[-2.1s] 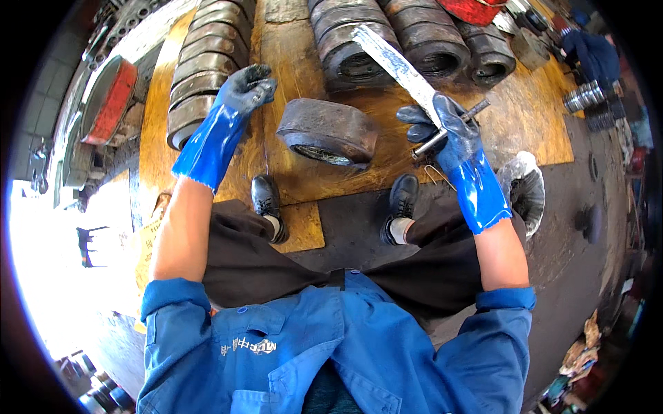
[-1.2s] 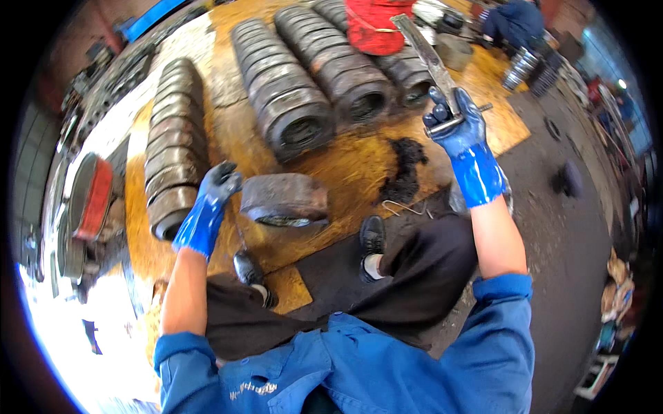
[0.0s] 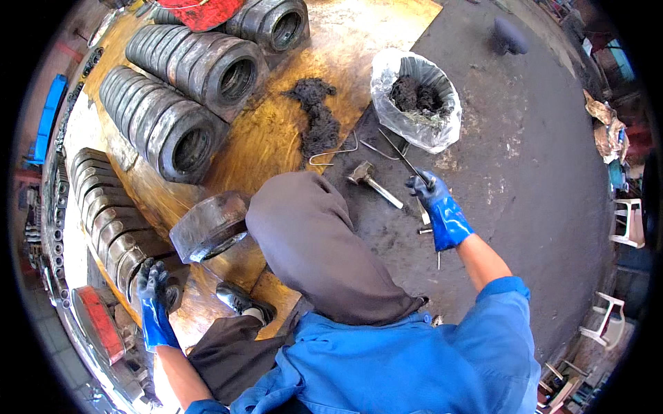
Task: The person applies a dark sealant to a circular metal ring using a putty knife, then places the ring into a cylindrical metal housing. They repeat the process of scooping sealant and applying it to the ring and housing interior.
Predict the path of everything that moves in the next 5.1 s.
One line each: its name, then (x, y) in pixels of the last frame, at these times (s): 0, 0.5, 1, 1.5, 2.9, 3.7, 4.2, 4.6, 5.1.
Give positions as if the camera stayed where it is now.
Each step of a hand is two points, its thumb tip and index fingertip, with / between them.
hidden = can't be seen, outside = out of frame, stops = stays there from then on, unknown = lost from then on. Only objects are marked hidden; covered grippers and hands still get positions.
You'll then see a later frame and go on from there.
flat metal scraper with T-handle: (408, 164) (341, 147) (358, 138) (356, 148) (224, 200) (213, 207) (188, 218) (214, 196) (186, 199)
left hand: (151, 274)/(147, 264) (155, 271)/(151, 263) (146, 262)/(143, 253) (145, 264)/(140, 253) (226, 197)/(224, 188) (213, 203)/(208, 200) (190, 211)/(188, 209) (215, 195)/(216, 189) (192, 197)/(188, 190)
right hand: (410, 178)/(409, 172) (354, 154)/(346, 158) (365, 152)/(364, 147) (371, 159)/(372, 153) (234, 190)/(219, 202) (213, 195)/(204, 208) (184, 207)/(175, 221) (216, 188)/(204, 201) (181, 188)/(172, 202)

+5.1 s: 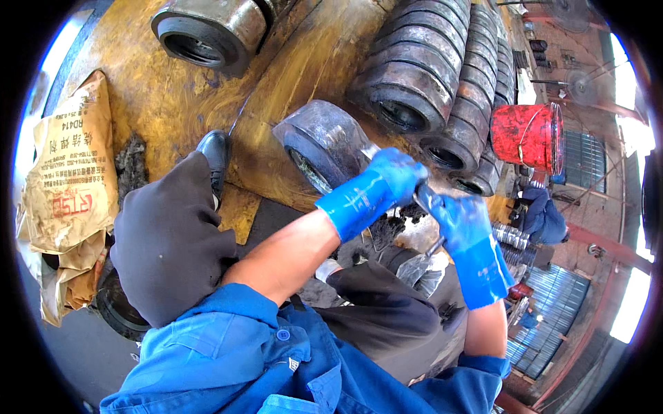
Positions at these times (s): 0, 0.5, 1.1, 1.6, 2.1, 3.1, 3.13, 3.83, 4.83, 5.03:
flat metal scraper with T-handle: (416, 191) (416, 190) (415, 180) (404, 157) (380, 116) (409, 140) (407, 139) (389, 125) (395, 133) (390, 132)
left hand: (409, 187)/(415, 181) (408, 187)/(412, 181) (405, 180)/(409, 176) (397, 161)/(402, 152) (396, 126)/(396, 116) (409, 154)/(416, 135) (408, 154)/(415, 137) (392, 139)/(399, 122) (396, 140)/(399, 127) (400, 138)/(399, 129)
right hand: (443, 214)/(432, 197) (441, 215)/(424, 191) (438, 205)/(422, 182) (439, 172)/(408, 151) (402, 118)/(369, 102) (439, 151)/(402, 132) (440, 152)/(403, 133) (427, 138)/(389, 118) (437, 150)/(400, 130) (426, 140)/(386, 122)

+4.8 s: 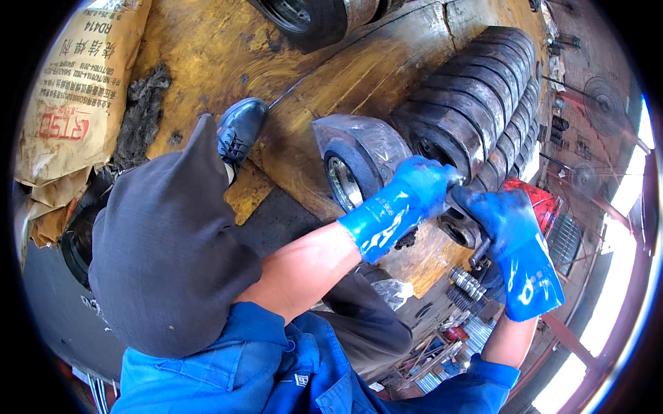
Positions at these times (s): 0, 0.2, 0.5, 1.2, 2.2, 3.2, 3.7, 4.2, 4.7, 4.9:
flat metal scraper with T-handle: (452, 194) (449, 192) (431, 167) (416, 258) (434, 206) (446, 314) (361, 324) (338, 322) (426, 363) (459, 343)
left hand: (445, 195)/(451, 184) (451, 197)/(451, 187) (442, 176)/(442, 165) (413, 252)/(418, 246) (434, 206)/(443, 194) (477, 158)/(493, 119) (425, 139)/(441, 104) (391, 127)/(411, 99) (399, 183)/(424, 144) (398, 216)/(417, 184)
right hand: (483, 228)/(466, 201) (481, 217)/(460, 191) (466, 192)/(445, 168) (429, 285)/(426, 268) (463, 234)/(448, 211) (443, 329)/(444, 320) (352, 329)/(352, 324) (329, 329)/(331, 325) (410, 370)/(414, 362) (451, 352)/(457, 333)

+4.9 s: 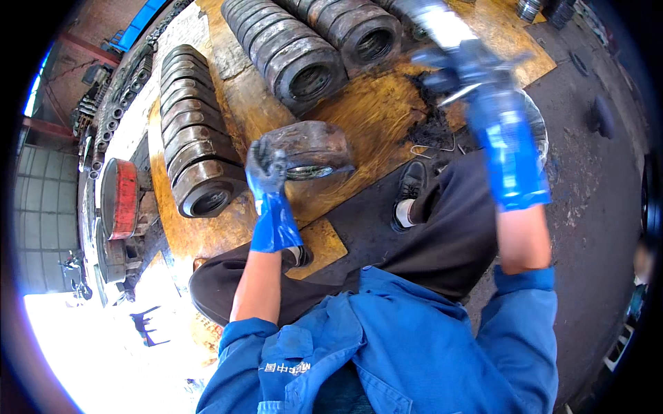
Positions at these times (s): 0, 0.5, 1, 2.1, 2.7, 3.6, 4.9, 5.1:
flat metal scraper with T-handle: (452, 36) (338, 169) (341, 159) (344, 156) (325, 152) (337, 148) (345, 137) (350, 148)
left hand: (279, 154)/(261, 141) (323, 148)/(349, 140) (345, 141)/(358, 138) (346, 136)/(358, 131) (324, 133)/(338, 124) (338, 131)/(352, 122) (347, 121)/(357, 114) (344, 123)/(356, 115)
right hand: (466, 52)/(438, 43) (368, 189)/(353, 174) (366, 175)/(353, 164) (371, 165)/(355, 156) (340, 162)/(333, 154) (363, 155)/(339, 145) (380, 155)/(351, 140) (378, 152)/(349, 141)

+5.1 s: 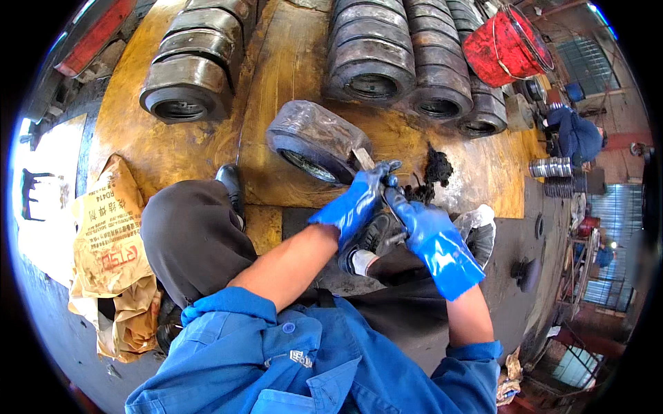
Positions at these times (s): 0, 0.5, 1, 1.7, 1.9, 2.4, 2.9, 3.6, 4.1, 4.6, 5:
flat metal scraper with T-handle: (382, 190) (367, 170) (371, 167) (387, 167) (387, 164) (371, 143) (384, 146) (362, 125) (361, 144) (387, 168) (374, 167)
left hand: (391, 163)/(400, 162) (371, 144)/(383, 140) (369, 140)/(383, 136) (385, 142)/(399, 137) (384, 139)/(396, 134) (365, 117)/(377, 112) (382, 123)/(394, 119) (357, 99)/(371, 95) (355, 118)/(369, 113) (388, 145)/(401, 140) (367, 140)/(386, 133)
right hand: (413, 221)/(397, 193) (406, 194)/(383, 175) (413, 180)/(384, 167) (424, 186)/(398, 169) (425, 182)/(399, 165) (412, 152)/(386, 143) (423, 163)/(396, 151) (400, 136)/(369, 124) (396, 154)/(366, 146) (435, 191)/(406, 174) (417, 183)/(387, 169)

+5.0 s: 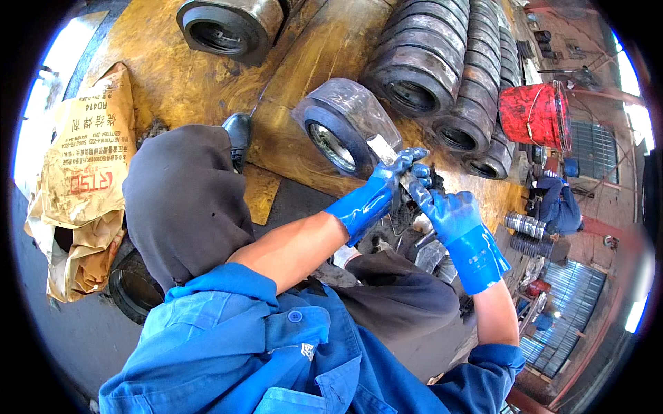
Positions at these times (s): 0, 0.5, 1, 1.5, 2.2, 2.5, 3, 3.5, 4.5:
flat metal scraper with T-handle: (405, 179) (378, 137) (407, 193) (396, 147) (393, 147) (391, 122) (378, 116) (407, 164) (382, 211)
left hand: (410, 153)/(425, 152) (375, 104)/(392, 103) (417, 170)/(429, 170) (396, 119)/(414, 121) (399, 124)/(411, 129) (397, 106)/(404, 112) (383, 91)/(396, 87) (417, 141)/(430, 147) (396, 190)/(397, 197)
right hand: (438, 209)/(419, 187) (415, 160)/(393, 142) (437, 227)/(419, 204) (440, 178)/(414, 156) (426, 172)/(404, 144) (426, 144)/(398, 121) (404, 115)/(387, 111) (422, 213)/(417, 175) (395, 250)/(394, 225)

